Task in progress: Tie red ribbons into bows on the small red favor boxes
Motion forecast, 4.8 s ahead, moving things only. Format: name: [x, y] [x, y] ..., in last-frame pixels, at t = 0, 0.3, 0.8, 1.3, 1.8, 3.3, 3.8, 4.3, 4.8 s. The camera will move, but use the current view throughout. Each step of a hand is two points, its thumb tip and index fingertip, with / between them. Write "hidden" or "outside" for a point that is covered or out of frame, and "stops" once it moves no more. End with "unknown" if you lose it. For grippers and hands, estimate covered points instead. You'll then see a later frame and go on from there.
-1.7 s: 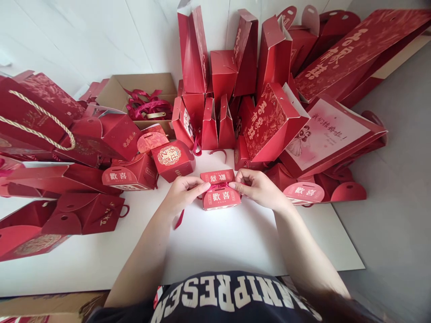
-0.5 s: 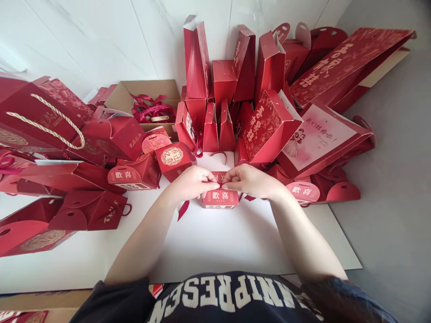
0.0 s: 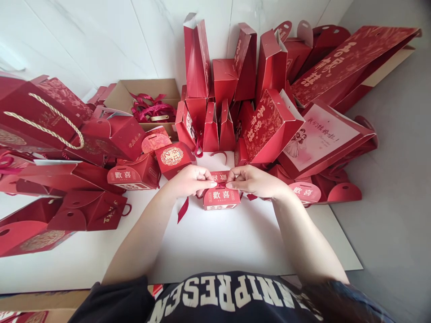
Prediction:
left hand: [218, 184]/[213, 188] [212, 184]/[205, 187] [202, 190]/[197, 194] [197, 194]/[192, 194] [211, 183]/[211, 186] [218, 175]/[216, 179] [215, 173]/[217, 176] [210, 191]/[212, 194] [213, 183]/[211, 183]
right hand: [226, 187]/[230, 188] [231, 184]/[240, 187] [232, 179]/[239, 184] [229, 179]/[236, 183] [231, 175]/[239, 181] [227, 172]/[234, 182] [223, 184]/[231, 185] [229, 176]/[235, 183] [228, 172]/[239, 181]

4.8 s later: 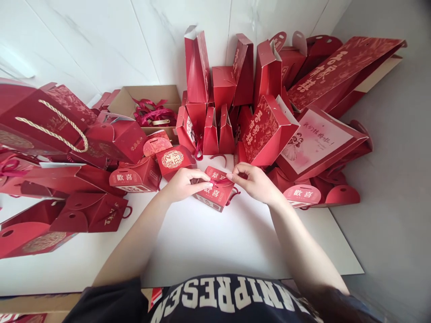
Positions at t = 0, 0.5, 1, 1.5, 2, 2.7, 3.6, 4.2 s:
small red favor box: [215, 188] [212, 184] [212, 187] [212, 185] [212, 183] [213, 180] [216, 180] [212, 181]
red satin ribbon: [219, 182] [222, 172] [216, 175] [216, 176] [218, 176] [213, 177] [216, 174] [212, 175]
left hand: [212, 185]/[210, 186] [218, 176]/[218, 173] [217, 180]/[219, 177] [218, 173]/[218, 178] [216, 179]/[219, 175] [199, 180]/[190, 188] [212, 172]/[201, 182] [208, 169]/[199, 177]
right hand: [227, 175]/[238, 183] [230, 171]/[229, 179] [219, 180]/[211, 175] [219, 184]/[212, 175] [222, 171]/[222, 178] [224, 176]/[231, 183] [224, 172]/[234, 177] [222, 174]/[230, 182]

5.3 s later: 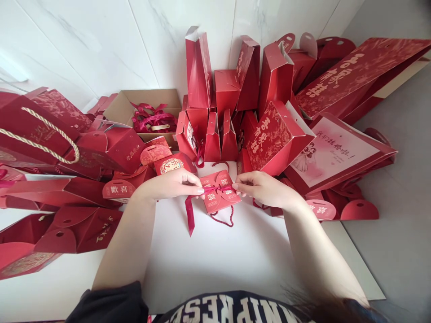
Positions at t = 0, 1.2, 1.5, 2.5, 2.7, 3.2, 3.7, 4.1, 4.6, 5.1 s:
small red favor box: [220, 192] [218, 188] [221, 199] [218, 195] [215, 198] stops
red satin ribbon: [218, 189] [221, 184] [222, 190] [220, 182] [219, 182] [217, 185] [207, 193] [215, 189] [214, 192] [212, 194]
left hand: [205, 192]/[202, 200] [217, 189]/[215, 191] [218, 197]/[212, 202] [218, 178]/[217, 182] [217, 184]/[216, 187] [216, 192]/[217, 191] [219, 191]/[217, 192] [217, 195]/[221, 190] [200, 207]/[197, 199] [197, 203]/[194, 209]
right hand: [235, 185]/[247, 194] [232, 176]/[234, 187] [232, 177]/[233, 187] [231, 173]/[223, 176] [228, 174]/[225, 181] [223, 186]/[216, 183] [219, 188]/[212, 187] [224, 190]/[220, 185] [225, 181]/[231, 196] [228, 186]/[237, 192]

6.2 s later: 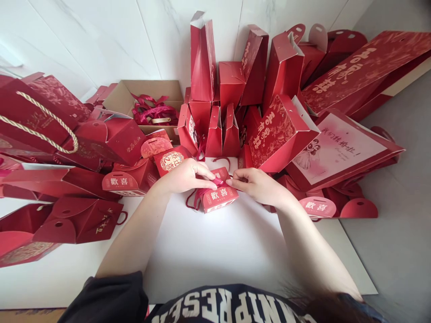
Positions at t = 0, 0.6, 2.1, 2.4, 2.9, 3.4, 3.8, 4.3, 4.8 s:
left hand: [217, 189]/[219, 185] [220, 190]/[220, 188] [221, 185]/[220, 182] [219, 186]/[218, 183] [217, 184]/[212, 182] [219, 178]/[212, 183] stops
right hand: [228, 181]/[246, 188] [224, 186]/[214, 185] [223, 182]/[223, 185] [223, 178]/[220, 184] [221, 185]/[220, 184] [221, 183]/[223, 184] [222, 182]/[220, 184] [227, 184]/[222, 185] [220, 183]/[216, 176]

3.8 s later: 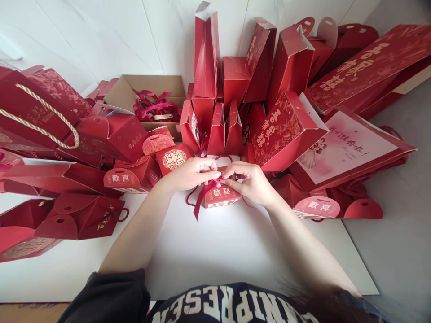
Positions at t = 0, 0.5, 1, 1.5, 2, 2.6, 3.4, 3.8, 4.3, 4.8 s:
left hand: [220, 174]/[214, 180] [220, 174]/[213, 180] [222, 174]/[214, 180] [220, 181]/[214, 181] [218, 179]/[213, 180] [217, 182]/[215, 179] [215, 185]/[218, 180] [216, 183]/[220, 181] [211, 182]/[215, 184] [211, 185]/[211, 181]
right hand: [225, 180]/[223, 182] [229, 182]/[225, 183] [223, 181]/[218, 174] [222, 181]/[223, 181] [222, 178]/[221, 179] [226, 184]/[218, 189] [223, 184]/[221, 181] [222, 182]/[221, 183] [223, 186]/[221, 187] [219, 186]/[218, 184]

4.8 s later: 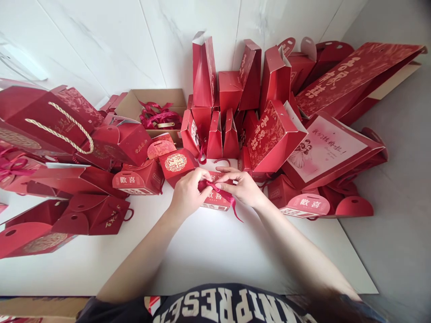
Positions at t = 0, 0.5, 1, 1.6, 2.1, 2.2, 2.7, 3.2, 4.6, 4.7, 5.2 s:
left hand: [209, 185]/[209, 181] [210, 187]/[209, 182] [208, 182]/[207, 187] [203, 186]/[202, 191] [210, 185]/[210, 176] [212, 188]/[215, 175] [207, 187]/[212, 182] [206, 202]/[215, 204] [212, 188]/[216, 185] [211, 189]/[215, 184] [214, 192]/[210, 189]
right hand: [216, 186]/[215, 184] [218, 185]/[217, 186] [220, 183]/[221, 187] [232, 178]/[236, 186] [234, 176]/[234, 183] [234, 176]/[234, 183] [229, 182]/[229, 183] [226, 177]/[229, 183] [227, 182]/[230, 187] [228, 181]/[230, 187] [231, 188]/[233, 188]

